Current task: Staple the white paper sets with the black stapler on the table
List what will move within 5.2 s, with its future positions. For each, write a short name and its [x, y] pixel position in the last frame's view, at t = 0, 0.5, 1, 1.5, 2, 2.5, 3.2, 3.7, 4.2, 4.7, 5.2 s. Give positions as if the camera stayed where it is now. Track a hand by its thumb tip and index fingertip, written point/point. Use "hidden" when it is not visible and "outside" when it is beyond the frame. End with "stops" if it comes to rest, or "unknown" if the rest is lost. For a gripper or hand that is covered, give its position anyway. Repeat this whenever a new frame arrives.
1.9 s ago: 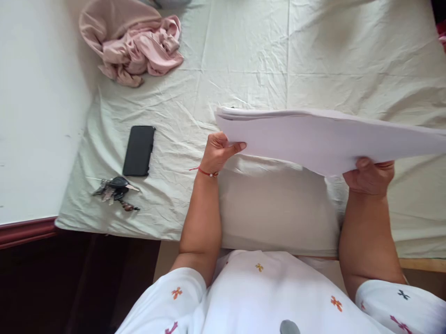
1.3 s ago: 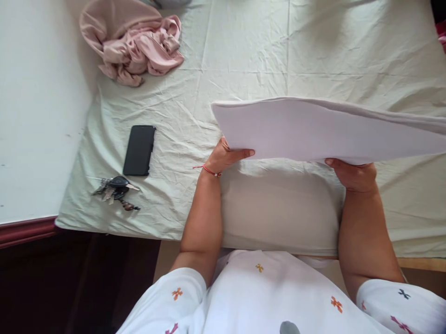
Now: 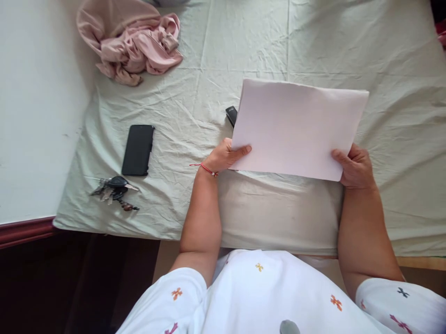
stack of white paper: [296, 129] [291, 179] [293, 182] [295, 177] [297, 178] [300, 182] [301, 176] [303, 176] [303, 176] [307, 172] [297, 159]
black stapler: [233, 117] [233, 117] [233, 117] [233, 117] [233, 117] [252, 124] [250, 127] [249, 128] [248, 128] [241, 120] [241, 120]
left hand: [252, 148]/[249, 153] [256, 179]/[253, 179] [255, 163]/[248, 167] [251, 147]/[247, 150] [239, 126]/[232, 116] [252, 136]/[248, 130] [245, 135]/[242, 124] [248, 140]/[246, 128] [249, 138]/[246, 127] unknown
right hand: [330, 150]/[329, 145] [351, 162]/[326, 158] [315, 167]/[313, 165] [313, 153]/[312, 154] [316, 153]/[316, 153] [316, 154]/[315, 154] [317, 150]/[314, 152] [316, 150]/[315, 152] [317, 151]/[316, 153] [326, 150]/[326, 149] [321, 148]/[321, 149]

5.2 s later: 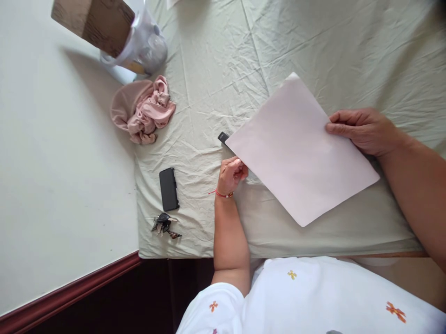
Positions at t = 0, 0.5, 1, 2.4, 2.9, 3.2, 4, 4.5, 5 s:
stack of white paper: [300, 150] [305, 159] [304, 155] [301, 156] [301, 158] [302, 158] [305, 166] [286, 125] [273, 106]
left hand: [241, 158]/[242, 172] [253, 158]/[249, 162] [256, 162]/[251, 149] [249, 158]/[247, 147] [250, 161]/[251, 150] [250, 162]/[251, 151] [260, 163]/[258, 148] [239, 149]/[231, 137] [232, 146]/[224, 137]
right hand: [323, 130]/[324, 130] [322, 135]/[326, 132] [321, 132]/[316, 135] [323, 126]/[317, 123] [322, 129]/[314, 125] [323, 129]/[314, 125] [321, 142]/[317, 125] [376, 96]/[326, 118] [322, 146]/[318, 135]

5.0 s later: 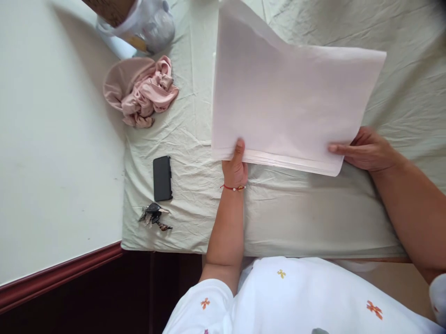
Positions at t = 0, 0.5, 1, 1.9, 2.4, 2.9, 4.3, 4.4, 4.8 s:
stack of white paper: [287, 104] [308, 110] [309, 155] [314, 136] [312, 134] [312, 125] [313, 119] stops
left hand: [240, 140]/[231, 130] [242, 147]/[237, 142] [241, 156]/[245, 151] [249, 160]/[245, 152] [248, 159]/[240, 148] [252, 158]/[242, 143] [251, 157]/[242, 140] [254, 159]/[244, 143] [252, 158]/[240, 164]
right hand: [330, 150]/[326, 140] [339, 143]/[348, 132] [344, 150]/[334, 142] [338, 150]/[344, 137] [332, 155]/[339, 139] [325, 154]/[331, 136] [326, 151]/[328, 130] [325, 152]/[327, 129] [328, 151]/[336, 128]

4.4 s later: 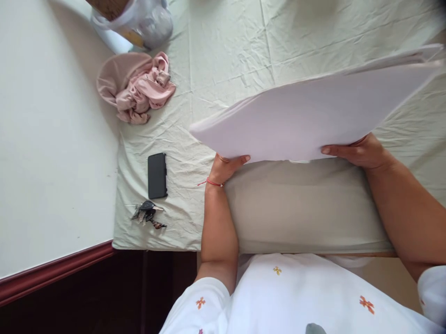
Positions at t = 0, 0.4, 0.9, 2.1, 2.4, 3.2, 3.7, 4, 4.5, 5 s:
stack of white paper: [307, 118] [306, 119] [306, 119] [311, 170] [315, 168] [315, 162] [316, 161] [316, 161] [315, 166] [309, 150]
left hand: [250, 157]/[241, 141] [248, 156]/[236, 162] [250, 153]/[243, 144] [252, 163]/[250, 160] [247, 148]/[243, 150] [245, 145]/[243, 139] [245, 146]/[243, 140] [246, 147]/[245, 141] [242, 146]/[242, 139] [215, 139]/[229, 148]
right hand: [319, 151]/[321, 129] [322, 150]/[329, 128] [319, 149]/[325, 128] [329, 146]/[329, 146] [331, 141]/[334, 141] [333, 138]/[337, 138] [333, 139]/[336, 138] [333, 139]/[336, 138] [334, 141]/[334, 141] [337, 136]/[342, 132]

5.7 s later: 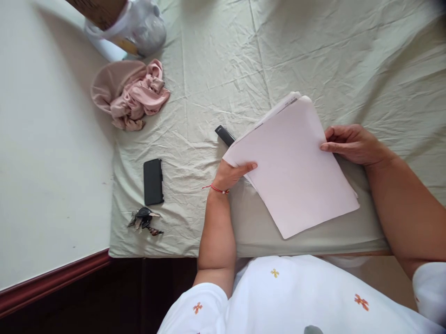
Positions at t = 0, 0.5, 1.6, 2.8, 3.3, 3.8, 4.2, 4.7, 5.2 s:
stack of white paper: [295, 166] [293, 164] [294, 168] [297, 169] [298, 169] [298, 175] [294, 169] [266, 116] [274, 116]
left hand: [258, 164]/[250, 148] [252, 162]/[244, 168] [250, 161]/[248, 155] [247, 163]/[248, 157] [253, 165]/[254, 152] [260, 168]/[258, 151] [256, 160]/[253, 148] [221, 142]/[216, 133] [232, 142]/[225, 133]
right hand: [320, 147]/[321, 145] [318, 143]/[322, 144] [318, 140]/[315, 141] [322, 134]/[313, 132] [319, 136]/[312, 135] [315, 142]/[313, 139] [318, 141]/[317, 139] [344, 124]/[321, 117] [316, 145]/[315, 132]

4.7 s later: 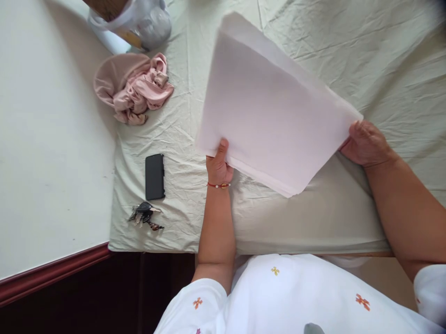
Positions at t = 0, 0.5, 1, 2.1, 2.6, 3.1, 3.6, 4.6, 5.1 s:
stack of white paper: [272, 113] [280, 113] [304, 110] [310, 117] [308, 115] [308, 125] [305, 120] [283, 112] [303, 174]
left hand: [225, 138]/[220, 130] [236, 139]/[229, 129] [240, 146]/[235, 141] [243, 149]/[233, 164] [249, 154]/[242, 160] [252, 161]/[244, 152] [253, 158]/[245, 148] [245, 149]/[246, 147] [255, 178]/[256, 182]
right hand: [351, 123]/[326, 116] [321, 144]/[320, 131] [357, 127]/[363, 112] [334, 144]/[347, 120] [326, 147]/[332, 123] [324, 149]/[331, 137] [320, 152]/[323, 138] [328, 134]/[323, 124] [371, 113]/[335, 126]

